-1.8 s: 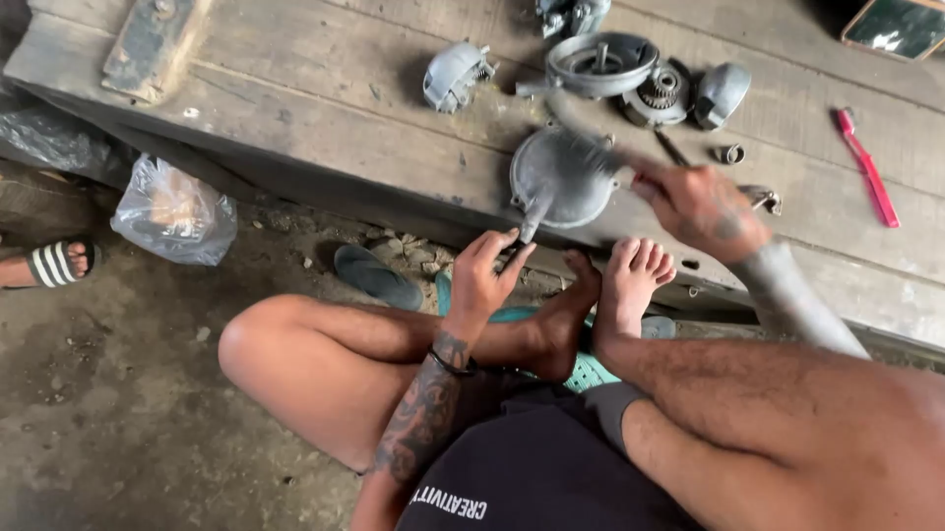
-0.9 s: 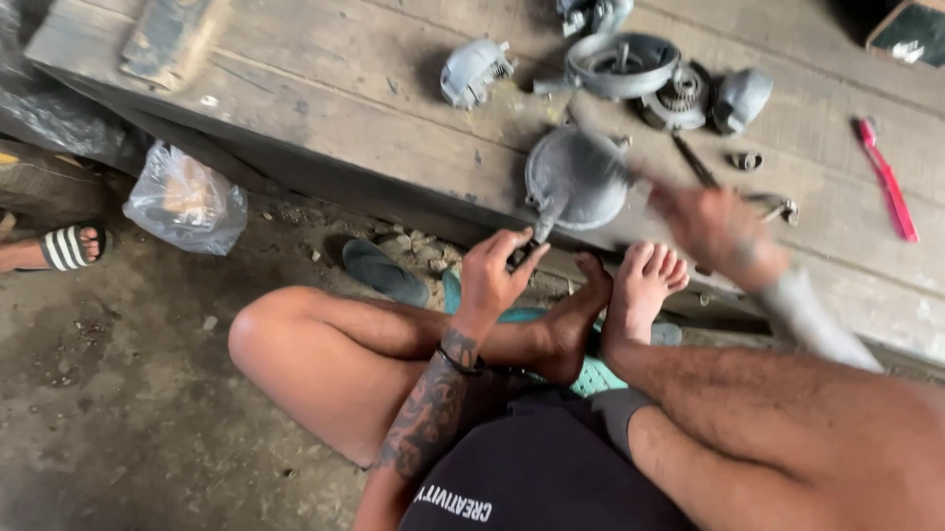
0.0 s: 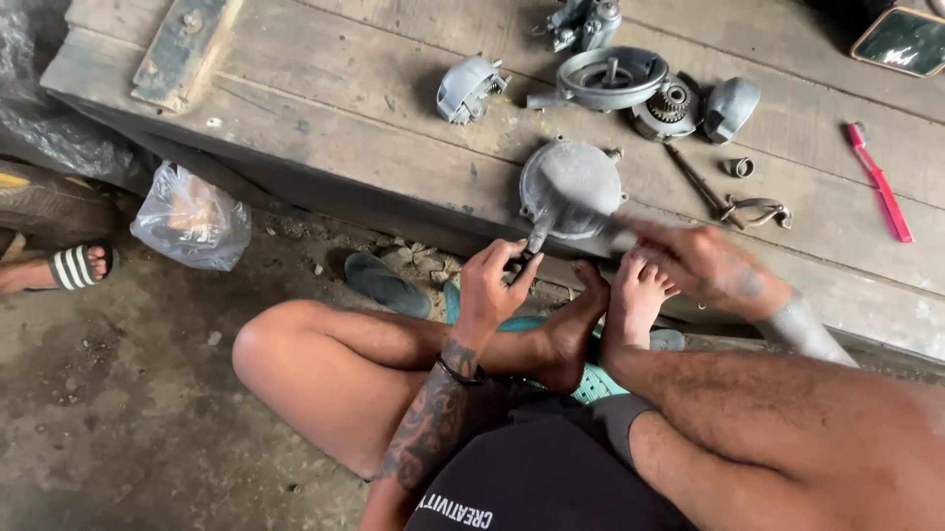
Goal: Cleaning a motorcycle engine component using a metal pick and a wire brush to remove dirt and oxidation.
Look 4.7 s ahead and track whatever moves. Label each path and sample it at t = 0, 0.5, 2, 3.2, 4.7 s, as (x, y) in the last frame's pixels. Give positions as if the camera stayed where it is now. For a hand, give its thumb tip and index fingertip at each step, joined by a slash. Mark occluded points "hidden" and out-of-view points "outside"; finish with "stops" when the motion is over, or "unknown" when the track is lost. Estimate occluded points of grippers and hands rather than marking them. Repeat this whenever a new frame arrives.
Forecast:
round gray metal engine cover with spout: (570, 189) (581, 185) (550, 205) (519, 172) (504, 182)
wire brush with red handle: (608, 215) (725, 171) (775, 174) (760, 136) (548, 125)
left hand: (538, 260)/(523, 254) (511, 233)/(512, 213) (555, 213)/(500, 159) (512, 205)/(471, 191) (500, 205)/(482, 204)
right hand: (647, 258)/(622, 222) (760, 219)/(743, 174) (797, 222)/(789, 183) (727, 208)/(731, 176) (545, 158)/(554, 160)

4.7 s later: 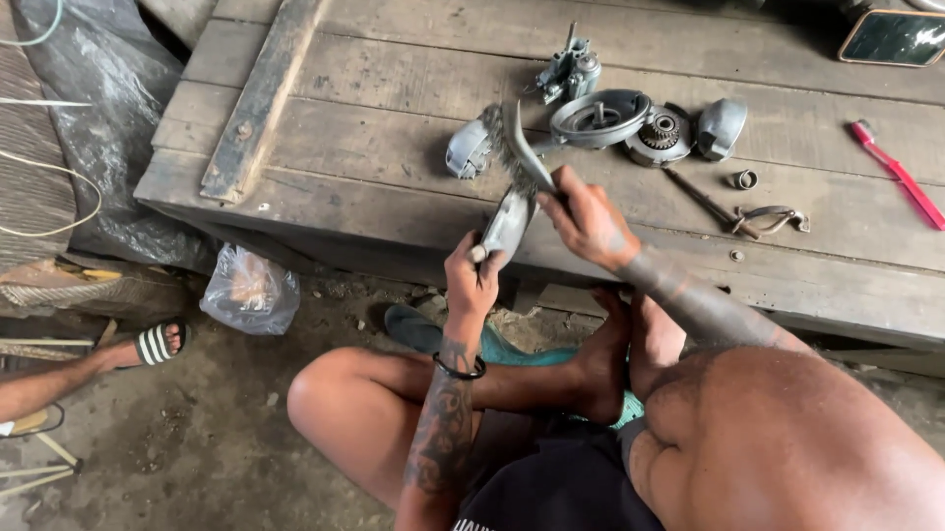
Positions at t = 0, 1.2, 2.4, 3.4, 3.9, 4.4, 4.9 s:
round gray metal engine cover with spout: (508, 224) (510, 228) (495, 245) (505, 237) stops
wire brush with red handle: (537, 171) (546, 164) (528, 193) (550, 166) stops
left hand: (507, 244)/(494, 245) (497, 235)/(497, 225) (487, 247)/(491, 233) (484, 254)/(489, 230) stops
right hand: (539, 199)/(549, 200) (551, 193)/(557, 184) (537, 223)/(550, 219) (553, 198)/(554, 206) stops

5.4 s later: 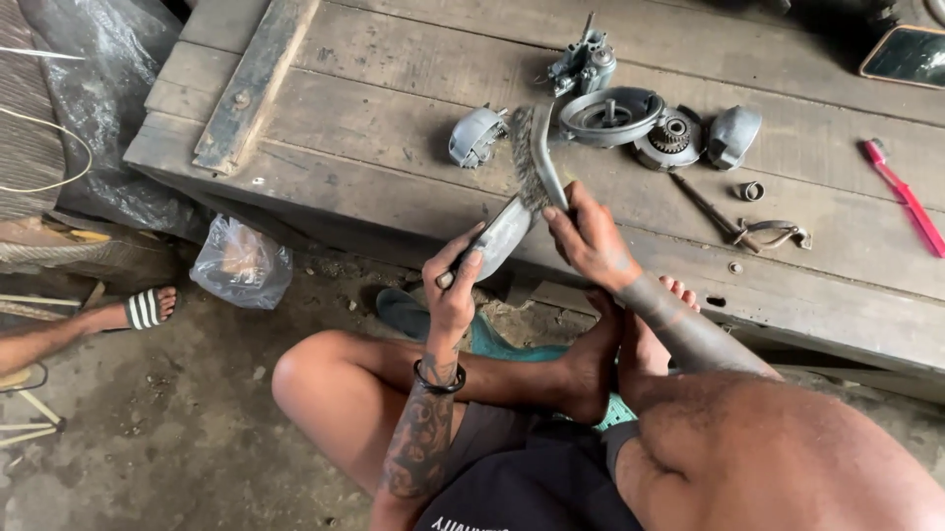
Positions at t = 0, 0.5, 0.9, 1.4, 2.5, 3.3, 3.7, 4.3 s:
round gray metal engine cover with spout: (499, 237) (475, 231) (463, 234) (435, 236) (445, 229) (499, 230) (543, 226) (530, 234)
wire brush with red handle: (549, 177) (619, 191) (614, 202) (627, 202) (604, 212) (627, 210) (622, 204) (646, 187)
left hand: (481, 252)/(487, 230) (433, 230)/(436, 219) (400, 229)/(419, 230) (374, 236)/(389, 228) (371, 240)/(406, 237) (461, 206)/(463, 226) (512, 213)/(498, 213) (571, 281)/(522, 213)
right hand: (549, 209)/(557, 220) (614, 227)/(613, 233) (620, 234)/(610, 246) (632, 236)/(621, 242) (599, 247)/(601, 248) (618, 246)/(622, 249) (618, 250)/(619, 239) (655, 228)/(656, 216)

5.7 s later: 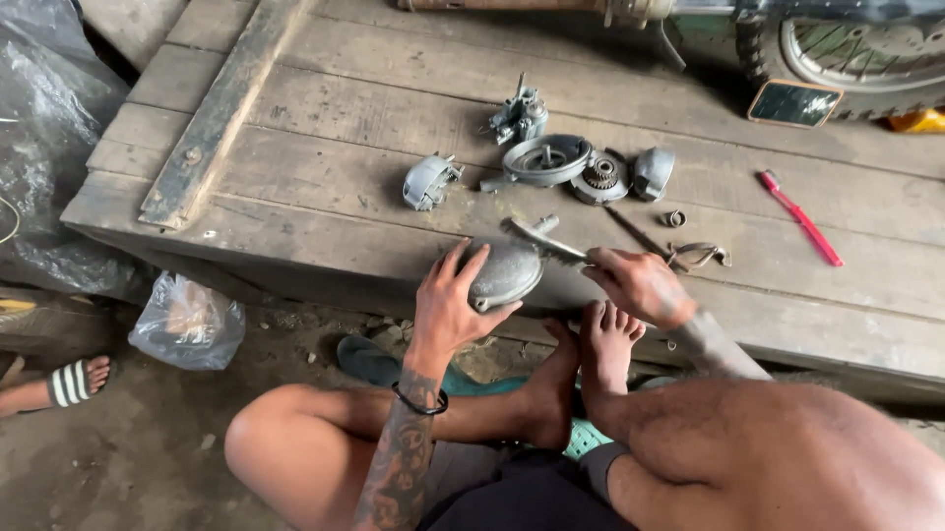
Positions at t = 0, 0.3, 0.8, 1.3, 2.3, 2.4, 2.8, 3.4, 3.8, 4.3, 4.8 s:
round gray metal engine cover with spout: (502, 271) (507, 273) (505, 267) (504, 266) (485, 264) (485, 265) (476, 256) (492, 257) (499, 258) stops
wire brush with red handle: (569, 252) (573, 251) (585, 229) (559, 242) (539, 223) (540, 230) (608, 218) (627, 221) (589, 220) (596, 218) (562, 245)
left hand: (514, 308)/(488, 246) (513, 309)/(488, 245) (516, 307)/(491, 244) (515, 307)/(490, 242) (496, 301)/(475, 240) (496, 297)/(475, 241) (480, 289)/(466, 237) (500, 289)/(481, 241) (509, 289)/(486, 243) stops
right hand: (593, 273)/(592, 263) (597, 269)/(599, 263) (607, 247)/(606, 238) (578, 258)/(578, 253) (554, 244)/(558, 252) (559, 251)/(557, 247) (621, 237)/(622, 246) (640, 245)/(641, 250) (601, 244)/(610, 252) (616, 235)/(620, 234) (587, 259)/(589, 259)

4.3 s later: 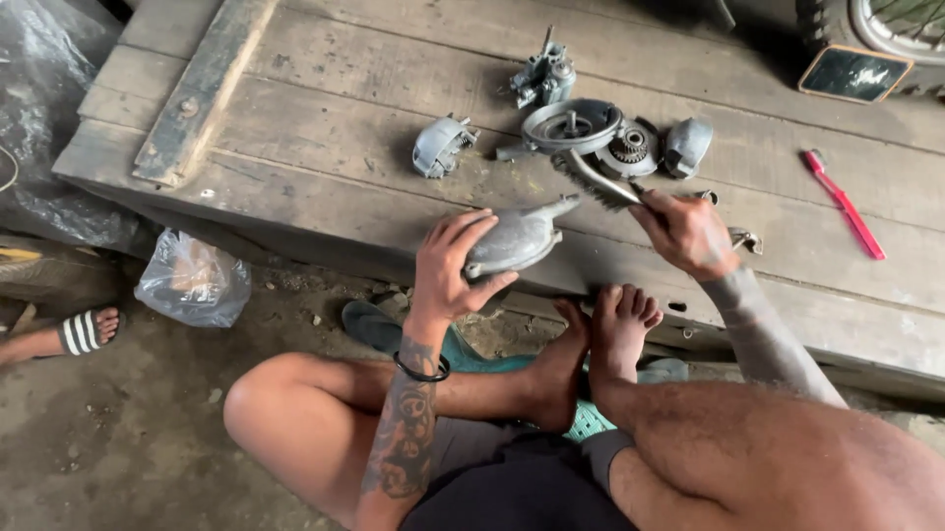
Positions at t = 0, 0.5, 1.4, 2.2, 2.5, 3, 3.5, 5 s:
wire brush with red handle: (617, 190) (579, 220) (567, 209) (572, 210) (543, 195) (624, 193) (614, 240) (575, 234)
left hand: (521, 276)/(500, 219) (522, 272)/(503, 218) (521, 264)/(498, 215) (527, 272)/(504, 225) (534, 281)/(511, 230) (526, 288)/(506, 231) (501, 287)/(486, 230) (484, 268)/(453, 218)
right hand: (638, 210)/(643, 209) (604, 236)/(607, 236) (589, 232)/(594, 240) (584, 231)/(590, 239) (556, 214)/(560, 216) (634, 219)/(621, 233) (637, 248)/(659, 273) (591, 272)/(585, 232)

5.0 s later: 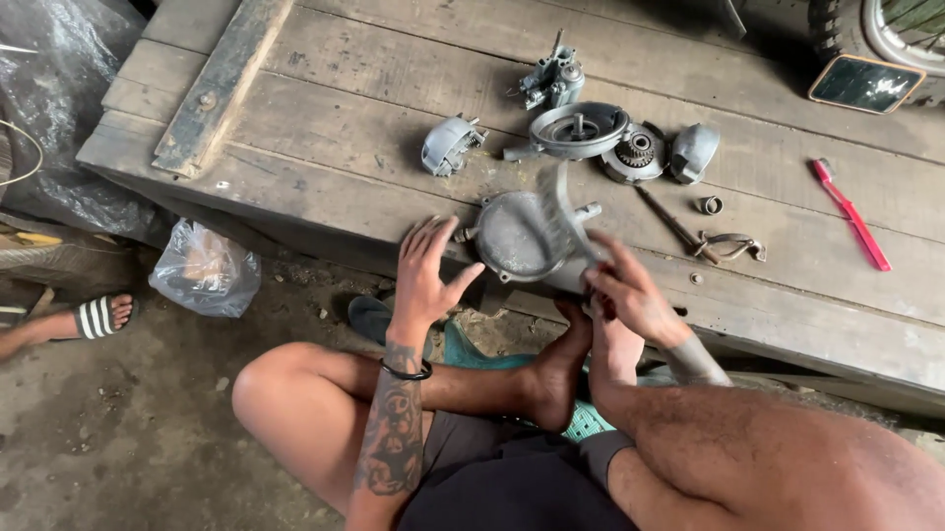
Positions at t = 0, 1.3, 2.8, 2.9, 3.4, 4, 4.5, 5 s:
round gray metal engine cover with spout: (521, 236) (514, 236) (500, 224) (496, 227) (518, 231) (558, 238) (535, 220) (518, 221)
wire brush with red handle: (579, 236) (671, 209) (595, 225) (586, 223) (578, 211) (628, 179) (595, 165) (617, 185)
left hand: (488, 266)/(459, 216) (540, 280)/(512, 217) (505, 276)/(503, 227) (491, 270)/(492, 219) (512, 249)/(496, 197) (553, 248)/(540, 214) (536, 258)/(524, 213) (538, 249)/(506, 241)
right hand: (593, 275)/(589, 235) (683, 247)/(684, 209) (612, 267)/(611, 226) (600, 264)/(599, 224) (592, 258)/(593, 215) (624, 218)/(639, 183) (599, 208)/(606, 173) (628, 234)/(630, 190)

